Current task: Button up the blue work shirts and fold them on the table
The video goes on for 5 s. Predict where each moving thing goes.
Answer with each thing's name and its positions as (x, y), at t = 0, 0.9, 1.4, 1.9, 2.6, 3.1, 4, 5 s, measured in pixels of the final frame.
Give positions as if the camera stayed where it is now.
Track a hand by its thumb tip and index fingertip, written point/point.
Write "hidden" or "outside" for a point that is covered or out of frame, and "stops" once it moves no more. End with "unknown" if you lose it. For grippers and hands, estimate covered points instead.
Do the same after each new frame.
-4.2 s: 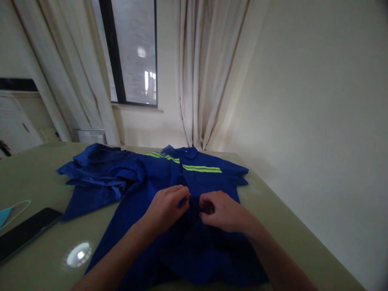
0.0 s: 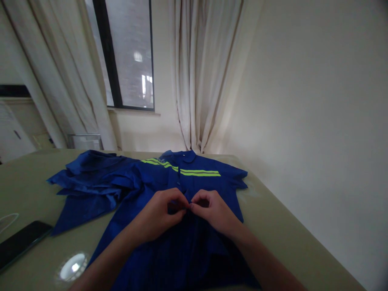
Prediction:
left hand: (186, 211)/(190, 210) (183, 206)/(187, 205) (184, 205)/(187, 209) (193, 204)/(192, 209) (192, 203)/(188, 205) (188, 204)/(188, 209) (183, 208)/(185, 209) (77, 272)/(96, 257)
right hand: (189, 206)/(191, 207) (189, 205)/(190, 206) (188, 206)/(190, 205) (192, 209)/(191, 208) (192, 208)/(189, 209) (191, 204)/(190, 206) (189, 203)/(190, 206) (237, 262)/(232, 257)

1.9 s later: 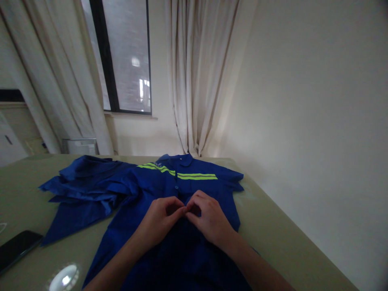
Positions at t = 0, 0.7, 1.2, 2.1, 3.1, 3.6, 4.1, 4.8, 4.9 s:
blue work shirt with yellow reflective stripes: (184, 218) (182, 220) (183, 218) (184, 217) (179, 219) (177, 221) (181, 225) (185, 217) (185, 216)
left hand: (189, 208)/(187, 214) (187, 207)/(184, 210) (184, 208)/(184, 213) (179, 213)/(181, 213) (67, 284)/(88, 267) unknown
right hand: (187, 213)/(186, 212) (188, 212)/(184, 213) (187, 208)/(186, 210) (185, 208)/(186, 210) (233, 266)/(229, 261) (251, 265)/(243, 265) (244, 255)/(245, 263) (193, 206)/(191, 201) (192, 204)/(191, 202)

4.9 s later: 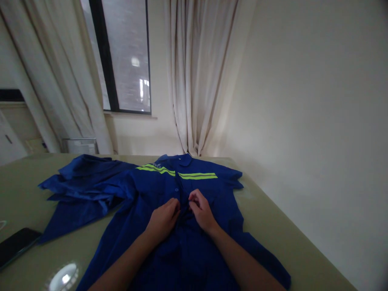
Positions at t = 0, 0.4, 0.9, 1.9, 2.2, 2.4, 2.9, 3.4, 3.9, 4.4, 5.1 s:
blue work shirt with yellow reflective stripes: (183, 215) (182, 217) (182, 218) (182, 218) (183, 218) (182, 221) (182, 220) (181, 223) (182, 225) (182, 222) (180, 221)
left hand: (178, 210)/(179, 212) (181, 203)/(182, 210) (184, 204)/(179, 208) (178, 211)/(179, 210) (178, 216)/(179, 214) (179, 217)/(181, 216) (179, 212)/(181, 214) (177, 210)/(179, 214) (177, 211)/(180, 213) (176, 213)/(180, 213) (181, 214)/(175, 208)
right hand: (191, 203)/(190, 201) (186, 203)/(184, 205) (190, 202)/(188, 202) (188, 207)/(185, 208) (187, 205)/(190, 209) (186, 214)/(188, 214) (187, 211)/(186, 210) (184, 209)/(181, 212) (188, 209)/(183, 209) (186, 212)/(181, 212) (182, 216)/(180, 215)

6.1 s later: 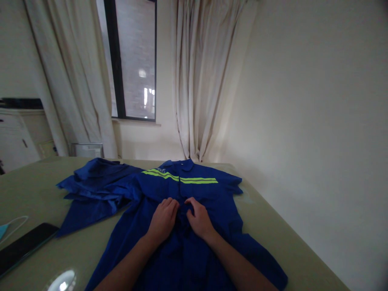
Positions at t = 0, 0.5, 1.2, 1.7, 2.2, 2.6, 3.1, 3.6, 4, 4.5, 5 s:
left hand: (177, 206)/(179, 209) (174, 214)/(177, 210) (177, 191)/(179, 194) (174, 202)/(184, 193) (178, 197)/(182, 199) (179, 200)/(179, 200) (180, 199)/(183, 199) (179, 198)/(182, 200) (178, 198)/(182, 198) (180, 196)/(181, 194) (180, 199)/(184, 197)
right hand: (190, 212)/(183, 204) (186, 196)/(186, 197) (190, 189)/(190, 188) (177, 199)/(181, 197) (184, 201)/(183, 199) (187, 194)/(187, 198) stops

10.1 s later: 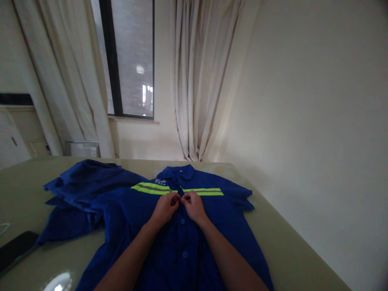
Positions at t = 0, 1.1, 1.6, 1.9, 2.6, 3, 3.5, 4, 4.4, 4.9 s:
blue work shirt with yellow reflective stripes: (183, 230) (181, 241) stops
left hand: (177, 202)/(182, 201) (170, 209)/(174, 206) (177, 197)/(177, 197) (178, 197)/(178, 198) (177, 194)/(178, 195) (177, 194)/(178, 195) (177, 194)/(179, 194) (178, 194)/(179, 196) (179, 198)/(181, 196) (176, 194)/(177, 197)
right hand: (183, 200)/(182, 199) (180, 196)/(180, 196) (185, 192)/(183, 195) (185, 192)/(183, 195) (183, 194)/(181, 191) (183, 195)/(179, 192) (181, 193)/(180, 194) (184, 192)/(183, 193) (183, 193)/(181, 195) (183, 197)/(180, 192)

